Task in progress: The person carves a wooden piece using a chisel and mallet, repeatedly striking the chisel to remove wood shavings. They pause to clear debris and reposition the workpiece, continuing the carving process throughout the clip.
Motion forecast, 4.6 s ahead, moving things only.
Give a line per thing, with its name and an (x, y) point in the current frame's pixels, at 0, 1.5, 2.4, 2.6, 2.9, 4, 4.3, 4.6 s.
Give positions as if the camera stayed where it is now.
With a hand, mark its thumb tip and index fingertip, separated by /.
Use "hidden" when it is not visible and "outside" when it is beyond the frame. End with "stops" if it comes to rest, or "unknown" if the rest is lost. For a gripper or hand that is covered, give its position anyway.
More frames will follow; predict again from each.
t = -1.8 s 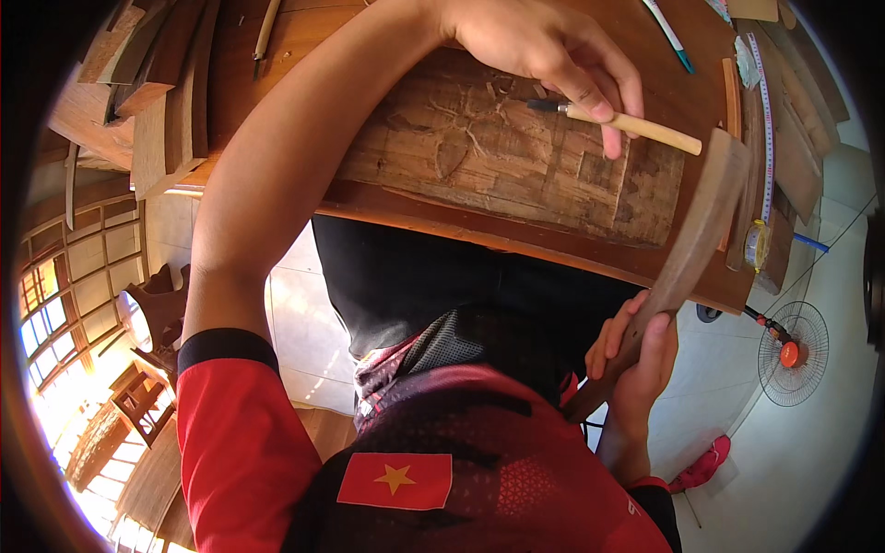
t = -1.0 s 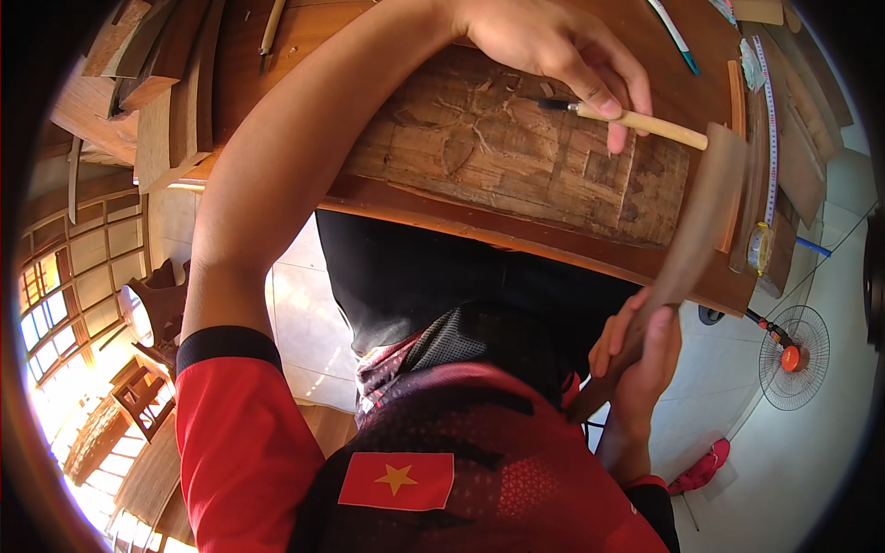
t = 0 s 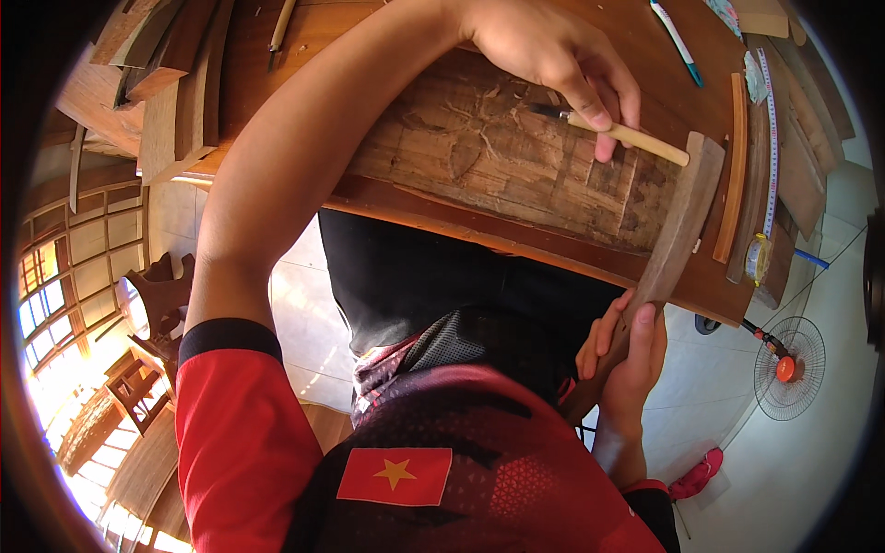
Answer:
wood-handled carving chisel: (613, 130) (451, 56) (473, 58) (483, 57) (437, 3) (659, 101) (656, 134) (643, 136)
long wooden mallet stick: (660, 281) (706, 208) (688, 206) (688, 203) (683, 204) (673, 259) (674, 261) (679, 265)
left hand: (613, 136)/(621, 152) (461, 75)/(460, 43) (476, 76)/(454, 50) (510, 94)/(460, 44) (489, 46)/(406, 8) (690, 116)/(658, 150) (718, 123)/(647, 148) (719, 173)/(646, 177)
right hand: (657, 302)/(618, 299) (680, 242)/(673, 242) (667, 231)/(658, 236) (665, 228)/(658, 233) (659, 230)/(653, 235) (653, 292)/(644, 285) (655, 294)/(645, 285) (659, 298)/(649, 290)

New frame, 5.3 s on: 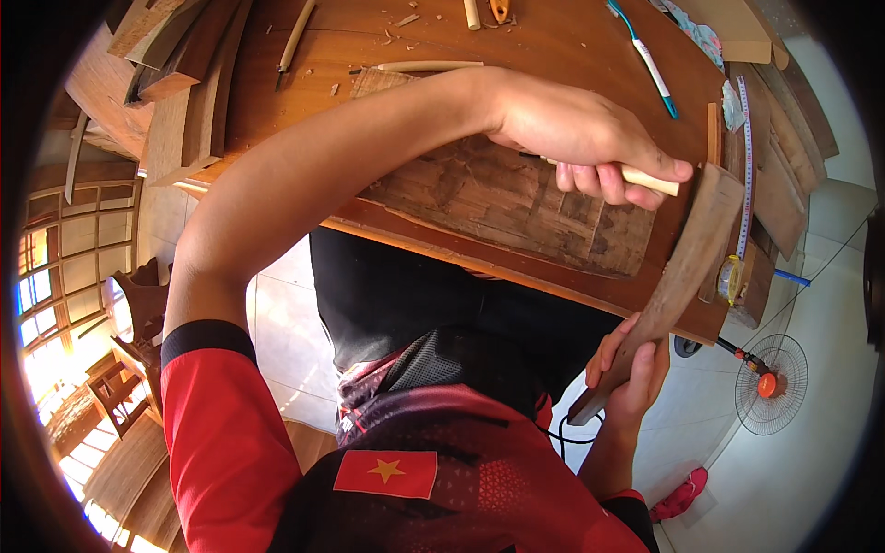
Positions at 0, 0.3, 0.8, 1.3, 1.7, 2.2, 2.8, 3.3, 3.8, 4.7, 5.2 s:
wood-handled carving chisel: (622, 173) (614, 174) (609, 182) (611, 189) (614, 185) (608, 187) (604, 193) (585, 178) (588, 186) (574, 184) (567, 176)
long wooden mallet stick: (665, 300) (649, 298) (648, 306) (638, 306) (631, 291) (628, 291) (637, 306) (633, 291) (638, 298) (615, 293) (626, 295)
left hand: (700, 182)/(618, 201) (699, 150)/(624, 216) (710, 145)/(615, 211) (718, 136)/(622, 217) (719, 110)/(619, 205) (711, 100)/(617, 195) (692, 164)/(611, 217) (634, 207)/(606, 216) (614, 207)/(595, 211) (606, 203)/(592, 209) (594, 197)/(587, 201)
right hand: (652, 342)/(625, 325) (633, 339)/(608, 322) (629, 339)/(602, 321) (618, 335)/(589, 318) (619, 333)/(589, 319) (621, 337)/(589, 319) (617, 335)/(586, 321) (616, 331)/(589, 319) (622, 336)/(592, 321) (607, 325)/(583, 315) (614, 322)/(587, 315)

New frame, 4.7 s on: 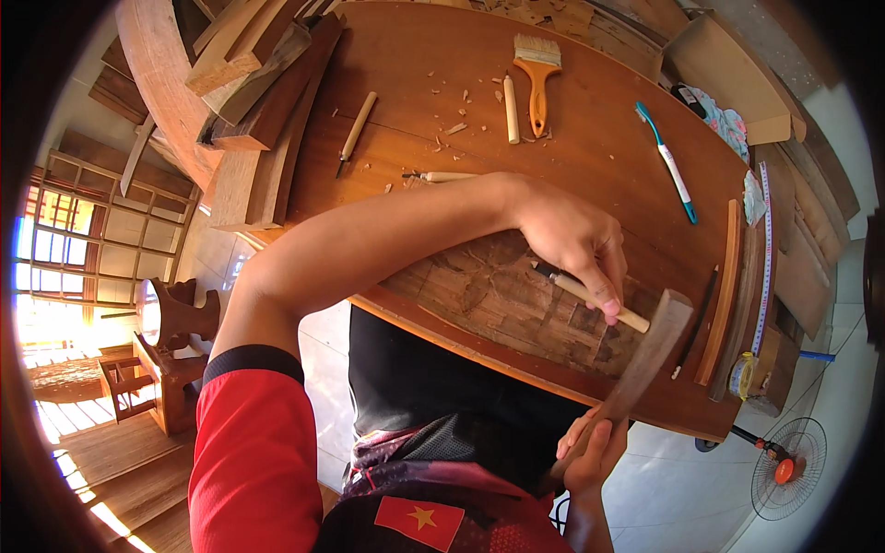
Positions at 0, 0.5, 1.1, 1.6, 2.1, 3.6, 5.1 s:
left hand: (616, 314)/(605, 318) (605, 309)/(602, 311) (627, 312)/(630, 310) (617, 312)/(619, 311) (626, 310)/(632, 309) (624, 305)/(624, 303) (616, 298)/(614, 296)

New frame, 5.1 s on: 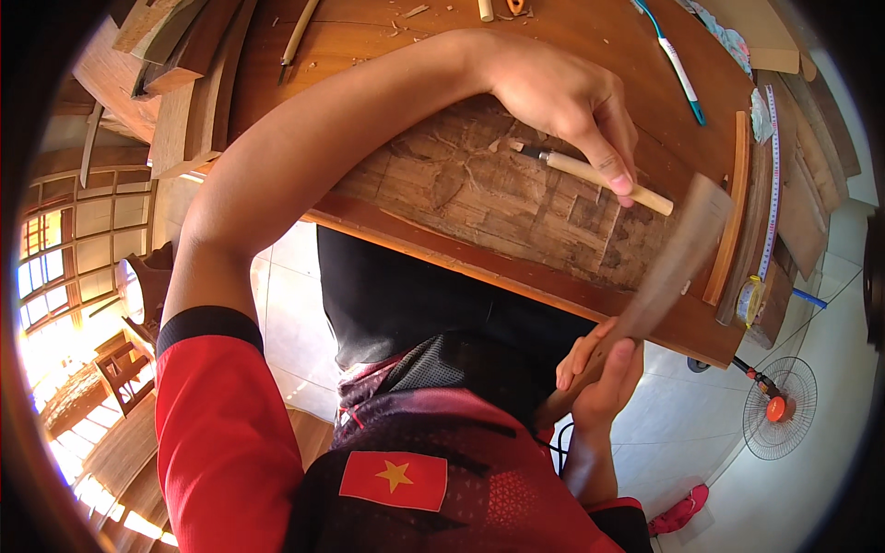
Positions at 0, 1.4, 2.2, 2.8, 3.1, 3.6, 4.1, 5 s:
wood-handled carving chisel: (596, 177) (602, 160) (583, 166) (584, 165) (613, 99) (619, 166) (584, 172) (611, 189)
long wooden mallet stick: (642, 312) (646, 310) (623, 308) (632, 303) (645, 309) (658, 317) (642, 310) (663, 326)
left hand: (625, 194)/(619, 193) (648, 177)/(646, 182) (623, 195)/(613, 183) (616, 188)/(609, 177) (641, 110)/(635, 111) (651, 185)/(652, 186) (619, 193)/(615, 184) (639, 205)/(640, 201)
right hand: (633, 340)/(600, 329) (631, 347)/(598, 333) (616, 345)/(588, 335) (633, 328)/(599, 325) (643, 332)/(609, 324) (646, 353)/(610, 339) (636, 350)/(605, 333) (635, 361)/(604, 336)

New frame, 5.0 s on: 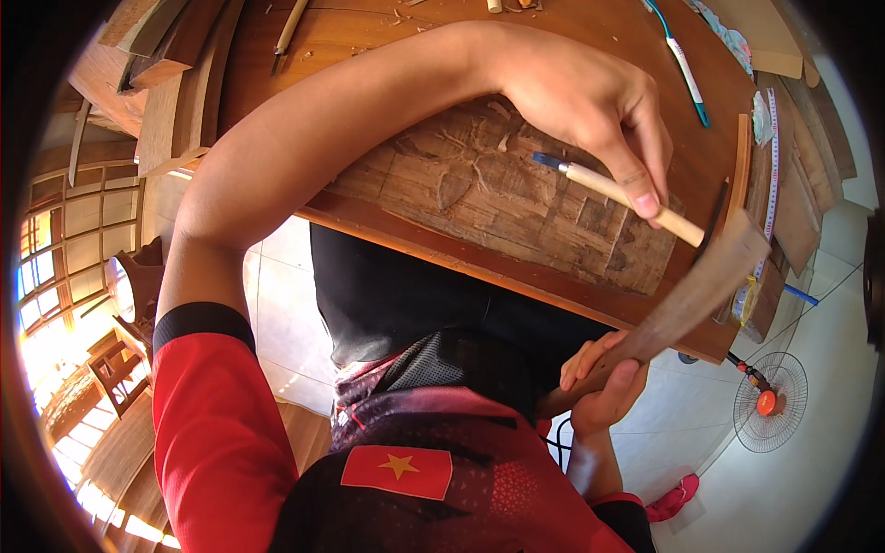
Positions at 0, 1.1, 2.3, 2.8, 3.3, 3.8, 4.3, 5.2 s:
wood-handled carving chisel: (619, 194) (609, 190) (602, 187) (596, 184) (595, 186) (589, 184) (591, 178) (530, 86)
long wooden mallet stick: (662, 328) (644, 320) (648, 319) (639, 307) (634, 308) (638, 310) (637, 312) (699, 99)
left hand: (648, 212)/(647, 206) (637, 215)/(628, 211) (629, 206)/(619, 200) (622, 205)/(614, 198) (617, 205)/(609, 197) (614, 206)/(603, 196) (611, 197)/(605, 186) (523, 144)/(497, 98)
right hand: (635, 362)/(603, 336) (618, 359)/(592, 337) (629, 342)/(597, 328) (628, 338)/(595, 328) (624, 340)/(592, 330) (627, 338)/(594, 333) (627, 340)/(594, 331) (704, 121)/(711, 157)

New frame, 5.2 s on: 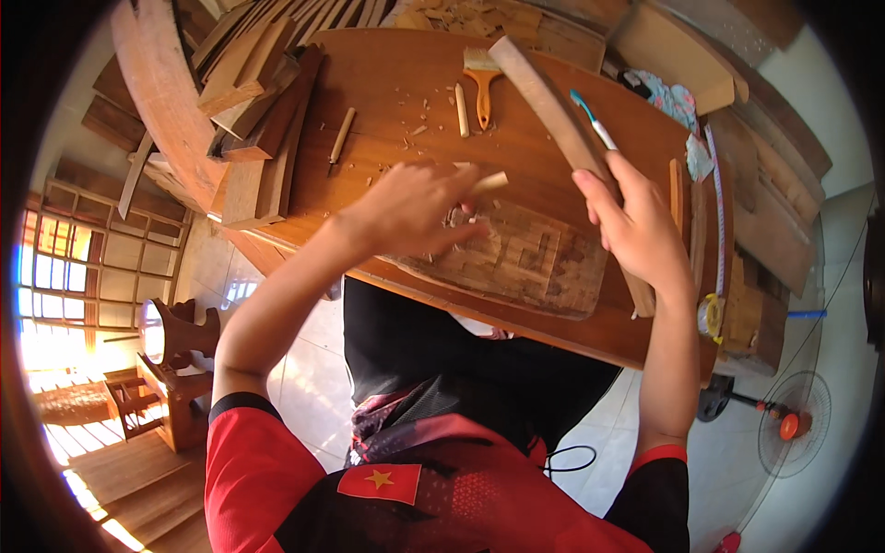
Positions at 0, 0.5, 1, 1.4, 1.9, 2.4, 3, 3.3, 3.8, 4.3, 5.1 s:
wood-handled carving chisel: (483, 185) (467, 188) (395, 157) (453, 199) (419, 162) (446, 166) (444, 147) (435, 144) (484, 221) (518, 172) (475, 88)
long wooden mallet stick: (581, 163) (539, 128) (579, 119) (572, 123) (568, 131) (568, 133) (577, 132) (600, 122) (629, 116) (649, 120) (663, 82)
carved wooden board: (498, 257) (498, 257) (498, 257) (498, 257) (498, 257) (498, 257) (498, 257) (498, 257) (495, 249) (525, 197) (521, 165)
left hand: (480, 222)/(465, 196) (461, 219)/(451, 203) (416, 187)/(401, 170) (449, 214)/(434, 201) (458, 204)/(433, 178) (454, 193)/(443, 169) (455, 178)/(429, 160) (451, 177)/(431, 157) (468, 298)/(482, 206) (496, 241)/(515, 160) (495, 72)/(504, 89)
right hand: (581, 176)/(605, 199) (578, 157)/(603, 153) (615, 152)/(635, 144) (617, 157)/(626, 128) (610, 162)/(620, 129) (612, 165)/(621, 129) (617, 165)/(634, 155) (642, 157)/(662, 160) (667, 163)/(687, 171) (676, 158)/(693, 171) (664, 80)/(651, 87)

